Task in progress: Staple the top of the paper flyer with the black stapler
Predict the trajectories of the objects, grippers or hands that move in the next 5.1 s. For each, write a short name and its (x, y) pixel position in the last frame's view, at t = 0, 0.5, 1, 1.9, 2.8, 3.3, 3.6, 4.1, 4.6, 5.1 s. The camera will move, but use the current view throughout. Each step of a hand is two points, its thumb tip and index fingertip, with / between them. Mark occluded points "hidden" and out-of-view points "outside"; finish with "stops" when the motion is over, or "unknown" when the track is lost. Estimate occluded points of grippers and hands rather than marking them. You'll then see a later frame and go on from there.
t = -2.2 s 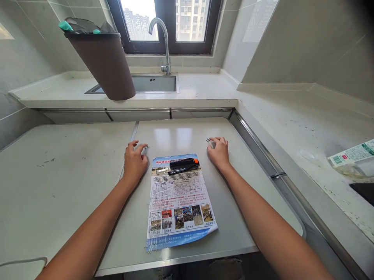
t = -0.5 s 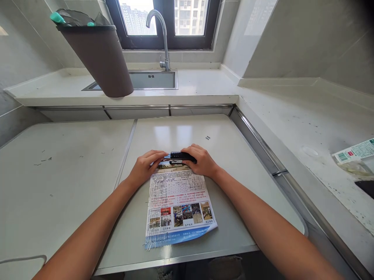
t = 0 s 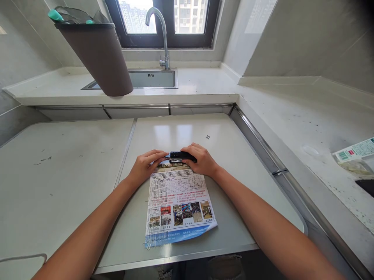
black stapler with orange button: (182, 157) (182, 157) (183, 157) (183, 162) (205, 142) (205, 149) (203, 151) (200, 152) stops
left hand: (163, 159)/(170, 155) (166, 161)/(167, 159) (166, 160)/(165, 158) (168, 166)/(166, 161) (161, 157)/(163, 156) (157, 153)/(158, 156) (158, 153)/(160, 156) stops
right hand: (183, 160)/(181, 154) (184, 160)/(181, 153) (184, 159)/(181, 152) (183, 166)/(181, 158) (208, 144)/(206, 138) (207, 151)/(198, 144) (202, 152)/(195, 148) (198, 153)/(191, 149) (199, 154)/(191, 152) (205, 155)/(195, 151)

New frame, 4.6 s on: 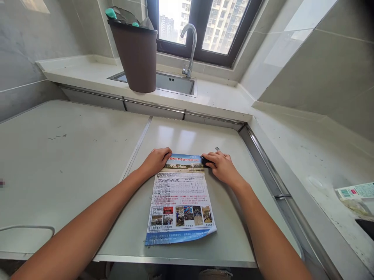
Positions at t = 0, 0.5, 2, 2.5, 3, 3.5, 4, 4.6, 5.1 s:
black stapler with orange button: (206, 161) (208, 160) (221, 174) (225, 176) (225, 176) (225, 176) (224, 176) (202, 171) (154, 170)
printed paper flyer: (181, 197) (181, 197) (225, 196) (225, 196) (225, 196) (225, 196) (223, 196) (200, 192) (150, 194)
left hand: (171, 153)/(172, 157) (170, 154)/(171, 157) (163, 146)/(164, 148) (158, 143)/(157, 146) (158, 143)/(157, 147) (158, 143)/(158, 147) (158, 143)/(158, 147) (145, 134)/(134, 145) (128, 129)/(122, 144)
right hand: (209, 162)/(200, 158) (214, 164)/(204, 159) (223, 181)/(220, 177) (235, 149)/(239, 157) (231, 151)/(235, 158) (218, 157)/(217, 154) (214, 158)/(213, 147) (197, 154)/(195, 145) (151, 152)/(154, 140)

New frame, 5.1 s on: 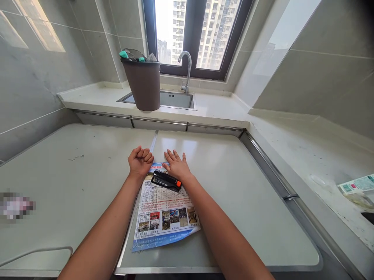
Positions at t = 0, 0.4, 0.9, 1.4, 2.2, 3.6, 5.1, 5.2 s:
black stapler with orange button: (167, 181) (165, 180) (165, 180) (165, 180) (165, 180) (192, 177) (195, 175) (195, 175)
printed paper flyer: (165, 205) (204, 201) stops
left hand: (142, 145)/(137, 159) (144, 145)/(138, 159) (146, 146)/(140, 159) (147, 146)/(139, 158) (148, 147)/(140, 158) (183, 182)/(188, 175) (187, 180)/(186, 174) (187, 180)/(186, 175)
right hand: (162, 164)/(163, 153) (198, 156)/(198, 163) (238, 161)/(236, 164) (238, 161)/(236, 165) (223, 163)/(225, 169) (198, 182)/(203, 179) (212, 169)/(212, 177) (206, 175)/(206, 173)

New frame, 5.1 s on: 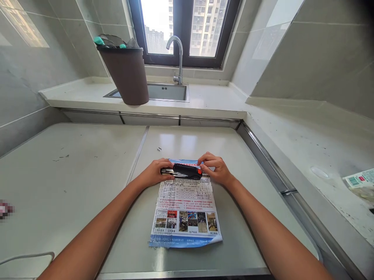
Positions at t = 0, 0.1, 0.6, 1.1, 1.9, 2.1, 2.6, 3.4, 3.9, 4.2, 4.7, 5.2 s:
black stapler with orange button: (186, 171) (187, 171) (185, 162) (185, 162) (193, 171) stops
small metal staple strips: (159, 149) (159, 149) (159, 149) (159, 149) (159, 149) (159, 149) (159, 149) (196, 148) (220, 148) stops
left hand: (176, 177)/(175, 171) (176, 177)/(175, 172) (168, 157)/(170, 153) (165, 158)/(170, 154) (167, 160)/(171, 158) (168, 163)/(175, 158) (172, 175)/(179, 165) (161, 157)/(163, 151) (158, 158)/(164, 157) (159, 157)/(163, 157) (168, 159)/(171, 154) (168, 159)/(174, 159)
right hand: (200, 165)/(202, 173) (194, 172)/(195, 169) (194, 169)/(184, 165) (195, 166)/(186, 162) (194, 176)/(190, 167) (196, 171)/(190, 166) (179, 187)/(171, 180) (217, 152)/(217, 144) (215, 152)/(215, 149) (196, 173)/(192, 164) (191, 176)/(187, 166) (191, 176)/(187, 167)

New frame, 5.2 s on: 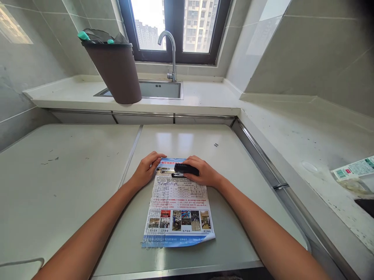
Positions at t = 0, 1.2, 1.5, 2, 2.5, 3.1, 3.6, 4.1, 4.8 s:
black stapler with orange button: (186, 170) (186, 171) (186, 171) (182, 181) (214, 151) (210, 157) (208, 157) (203, 157) (202, 157)
left hand: (161, 159)/(167, 159) (169, 174)/(170, 172) (167, 175)/(169, 173) (171, 177)/(171, 173) (170, 170)/(172, 163) (163, 162)/(165, 157) (166, 165)/(167, 162) stops
right hand: (184, 175)/(180, 166) (184, 176)/(180, 166) (184, 176)/(180, 167) (179, 184)/(176, 174) (214, 153)/(212, 147) (211, 159)/(206, 152) (207, 159)/(200, 151) (205, 159)/(196, 151) (206, 159)/(196, 153)

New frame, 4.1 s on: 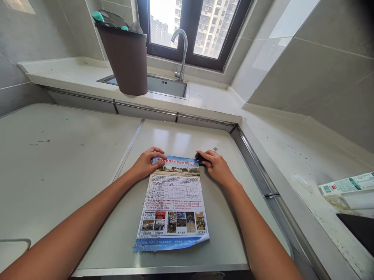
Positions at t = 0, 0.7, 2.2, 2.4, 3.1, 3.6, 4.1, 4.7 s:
black stapler with orange button: (202, 159) (201, 159) (202, 158) (209, 158) (175, 184) (210, 178) (213, 179) (213, 179)
printed paper flyer: (174, 202) (173, 202) (174, 202) (174, 203) (175, 204) (212, 194) stops
left hand: (166, 162)/(167, 160) (166, 163)/(167, 161) (165, 162)/(167, 161) (165, 164)/(167, 163) (153, 155)/(161, 156) (145, 153)/(147, 154) (144, 156)/(143, 158) (145, 157)/(144, 159)
right hand: (205, 161)/(197, 152) (206, 161)/(196, 154) (208, 164)/(199, 155) (217, 163)/(215, 160) (182, 193)/(187, 185) (216, 188)/(208, 179) (227, 147)/(232, 159) (220, 150)/(228, 159)

